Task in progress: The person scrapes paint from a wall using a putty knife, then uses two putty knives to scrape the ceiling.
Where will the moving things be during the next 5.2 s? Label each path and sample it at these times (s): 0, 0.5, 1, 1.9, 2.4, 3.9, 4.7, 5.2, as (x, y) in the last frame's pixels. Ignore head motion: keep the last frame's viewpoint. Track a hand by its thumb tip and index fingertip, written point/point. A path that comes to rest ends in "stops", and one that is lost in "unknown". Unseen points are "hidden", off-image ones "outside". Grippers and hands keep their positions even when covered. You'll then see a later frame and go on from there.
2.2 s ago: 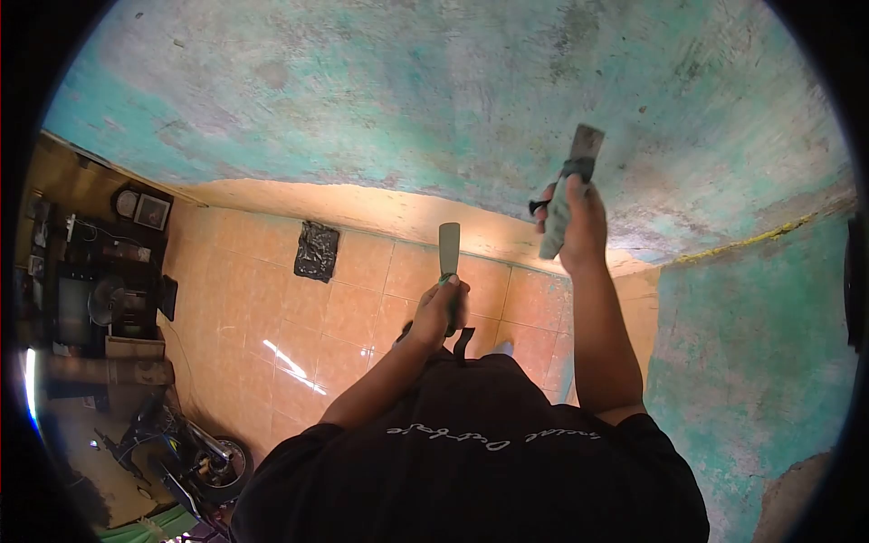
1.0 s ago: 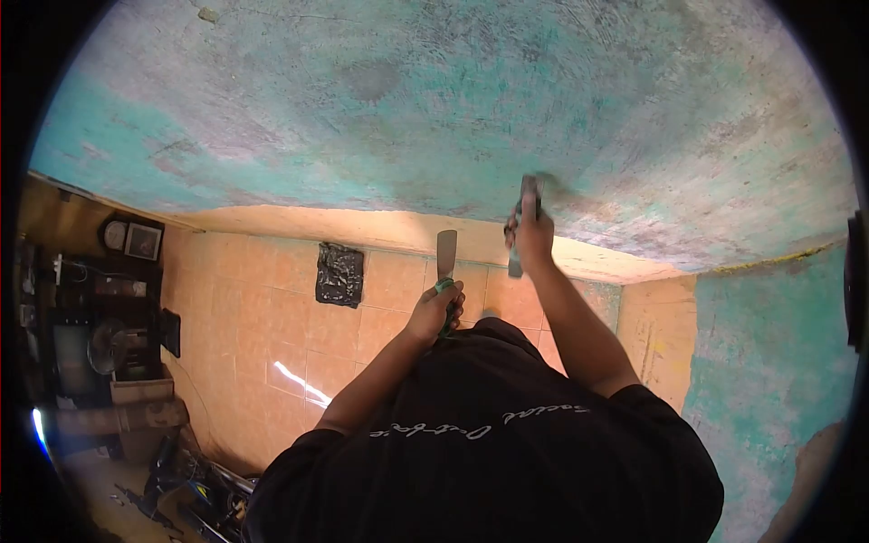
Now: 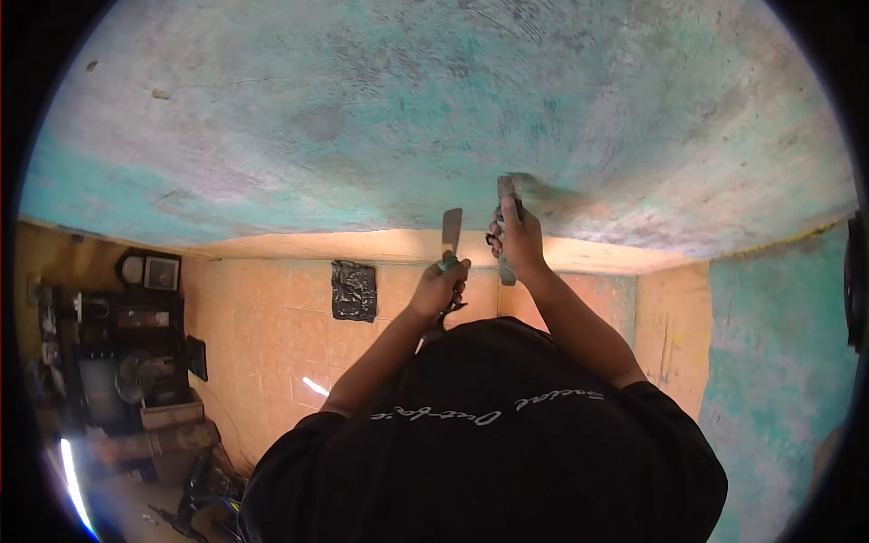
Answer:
putty knife with dark green handle: (449, 251) (388, 254) (422, 214) (438, 205) (433, 215) (381, 216) (395, 217) (414, 210)
scraper with wrapped pale handle: (508, 227) (482, 239) (493, 218) (503, 239) (511, 241) (487, 246) (509, 243) (506, 233)
left hand: (463, 265)/(462, 275) (394, 263)/(392, 277) (417, 221)/(414, 238) (437, 208)/(439, 224) (434, 221)/(438, 232) (377, 218)/(394, 225) (390, 219)/(403, 229) (412, 216)/(421, 223)
right hand: (506, 198)/(494, 218) (490, 208)/(477, 230) (493, 192)/(481, 217) (496, 215)/(492, 237) (506, 217)/(501, 237) (491, 213)/(481, 234) (512, 217)/(502, 239) (505, 208)/(496, 233)

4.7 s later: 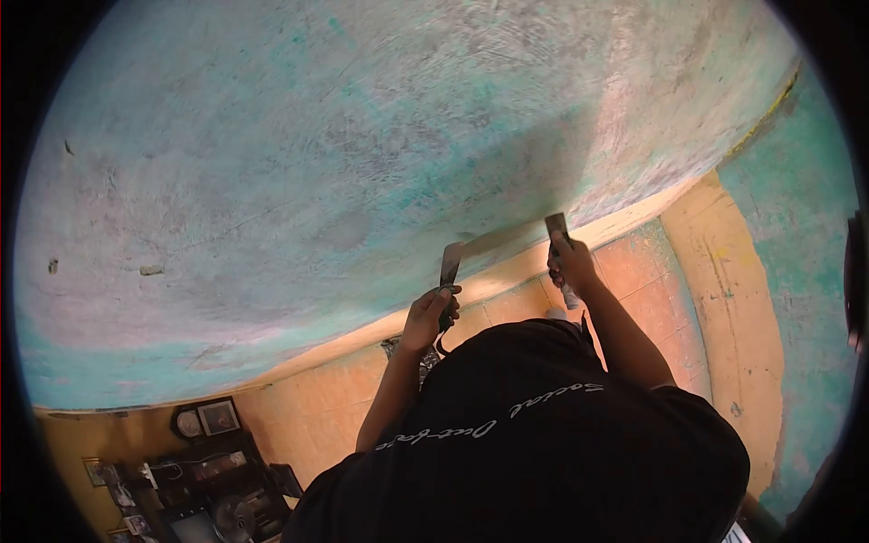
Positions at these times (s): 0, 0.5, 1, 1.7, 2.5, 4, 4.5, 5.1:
putty knife with dark green handle: (447, 285) (462, 270) (473, 269) (458, 275) (441, 292) (456, 281) (438, 292) (437, 292)
scraper with wrapped pale handle: (562, 258) (557, 251) (552, 246) (545, 272) (514, 238) (515, 232) (510, 258) (506, 248)
left hand: (444, 290)/(458, 292) (466, 278)/(473, 279) (476, 276)/(484, 279) (462, 285)/(470, 286) (444, 299)/(455, 299) (458, 283)/(470, 287) (438, 294)/(455, 296) (436, 294)/(452, 296)
right hand: (553, 233)/(553, 257) (547, 229)/(548, 255) (538, 225)/(542, 253) (529, 241)/(535, 269) (498, 212)/(503, 244) (510, 219)/(499, 235) (505, 247)/(499, 258) (502, 244)/(501, 258)

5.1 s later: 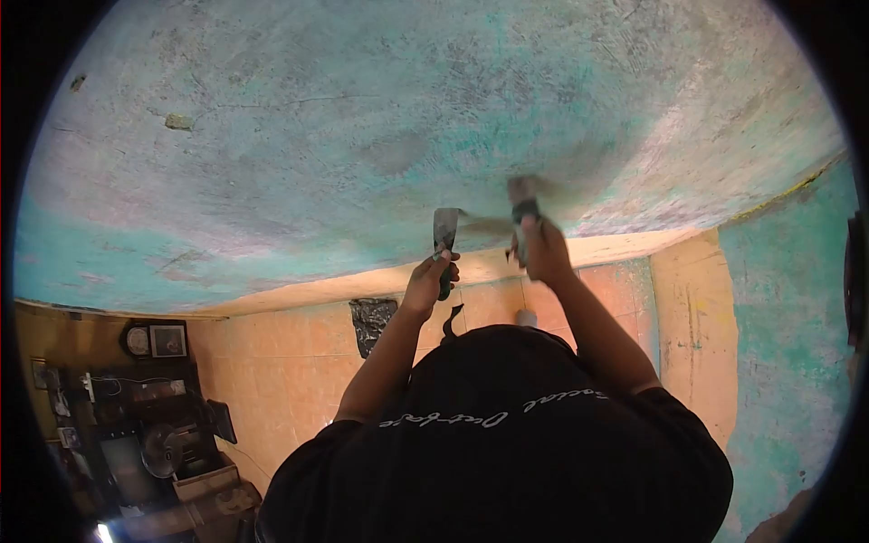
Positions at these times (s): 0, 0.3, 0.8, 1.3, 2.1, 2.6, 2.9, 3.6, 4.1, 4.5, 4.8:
putty knife with dark green handle: (444, 251) (442, 251) (428, 254) (402, 265) (367, 291) (390, 272) (402, 272) (384, 266) (358, 269) (355, 270) (347, 272)
scraper with wrapped pale handle: (525, 227) (519, 248) (517, 237) (493, 236) (470, 221) (481, 253) (496, 256) (476, 242) (442, 256) (423, 283) (414, 219)
left hand: (444, 252)/(456, 260) (444, 253)/(455, 261) (430, 257)/(442, 265) (404, 270)/(418, 277) (370, 297)/(383, 300) (394, 277)/(405, 281) (406, 276)/(417, 280) (386, 269)/(398, 276) (355, 269)/(371, 277) (350, 270)/(367, 279) (344, 272)/(359, 281)
right hand: (524, 221)/(517, 235) (519, 234)/(514, 251) (517, 225)/(511, 246) (490, 227)/(486, 246) (467, 215)/(457, 234) (484, 237)/(477, 262) (493, 245)/(492, 268) (473, 234)/(468, 258) (440, 241)/(437, 267) (421, 258)/(421, 279) (409, 211)/(406, 231)

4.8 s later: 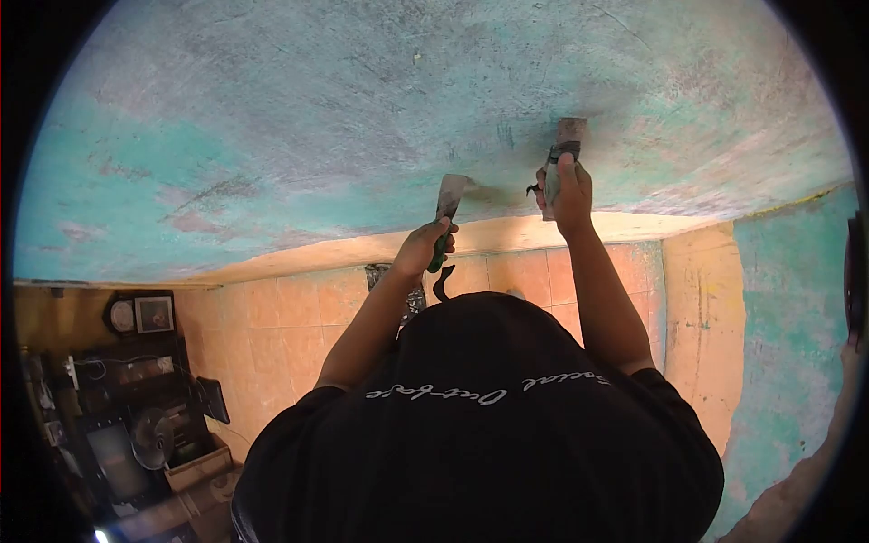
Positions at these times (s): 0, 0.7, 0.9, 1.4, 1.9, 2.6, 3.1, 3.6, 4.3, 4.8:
putty knife with dark green handle: (444, 220) (456, 214) (458, 211) (466, 213) (498, 207) (537, 221) (523, 224) stops
scraper with wrapped pale handle: (561, 167) (573, 199) (553, 232) (558, 230) (585, 225) (642, 201) (617, 222) (621, 213) (606, 247) (587, 251)
left hand: (445, 219)/(455, 232) (458, 212)/(465, 226) (461, 211)/(467, 224) (471, 211)/(477, 225) (504, 207)/(507, 219) (543, 218)/(544, 230) (529, 222)/(532, 230) stops
right hand: (562, 158)/(544, 178) (579, 185)/(561, 206) (556, 211)/(545, 232) (562, 208)/(552, 230) (587, 206)/(577, 228) (645, 192)/(630, 211) (619, 208)/(612, 229) (624, 200)/(614, 222) (609, 222)/(599, 244) (591, 225)/(581, 249)

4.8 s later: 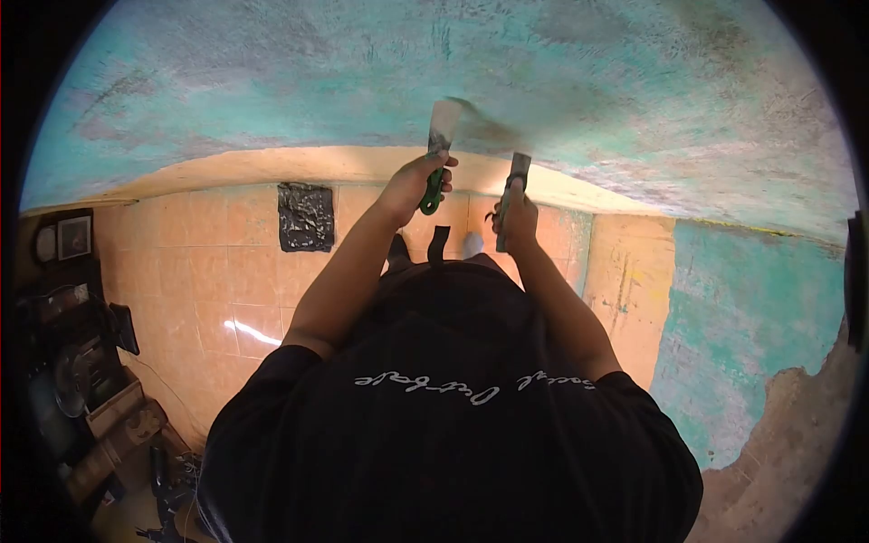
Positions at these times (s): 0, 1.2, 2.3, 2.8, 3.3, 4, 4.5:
putty knife with dark green handle: (437, 155) (528, 163) (525, 156) (524, 155) (536, 158) (575, 165) (584, 170)
scraper with wrapped pale handle: (512, 200) (614, 160) (627, 156) (640, 168) (620, 186) (626, 189) (628, 184)
left hand: (442, 153)/(454, 165) (537, 165)/(536, 176) (530, 154)/(531, 174) (531, 154)/(530, 170) (546, 164)/(541, 173) (582, 173)/(576, 181) (592, 179)/(585, 185)
right hand: (524, 173)/(506, 196) (622, 150)/(596, 165) (632, 146)/(610, 163) (646, 159)/(624, 173) (629, 171)/(612, 189) (629, 180)/(616, 196) (632, 178)/(619, 185)

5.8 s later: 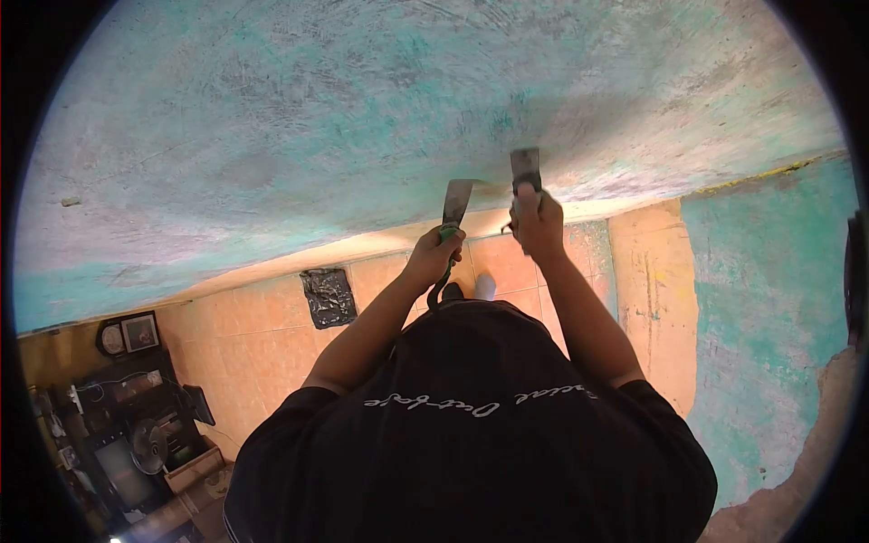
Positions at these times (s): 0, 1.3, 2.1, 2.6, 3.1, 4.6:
putty knife with dark green handle: (451, 225) (510, 223) (568, 208) (579, 203) (622, 201) hidden
scraper with wrapped pale handle: (527, 198) (598, 228) (658, 202) (662, 215) (674, 216) hidden
left hand: (461, 234)/(462, 240) (520, 233)/(519, 238) (578, 217)/(574, 222) (591, 212)/(586, 217) (629, 208)/(626, 220) unknown
right hand: (523, 192)/(517, 215) (603, 208)/(591, 228) (660, 188)/(648, 209) (662, 192)/(652, 211) (678, 202)/(666, 212) unknown

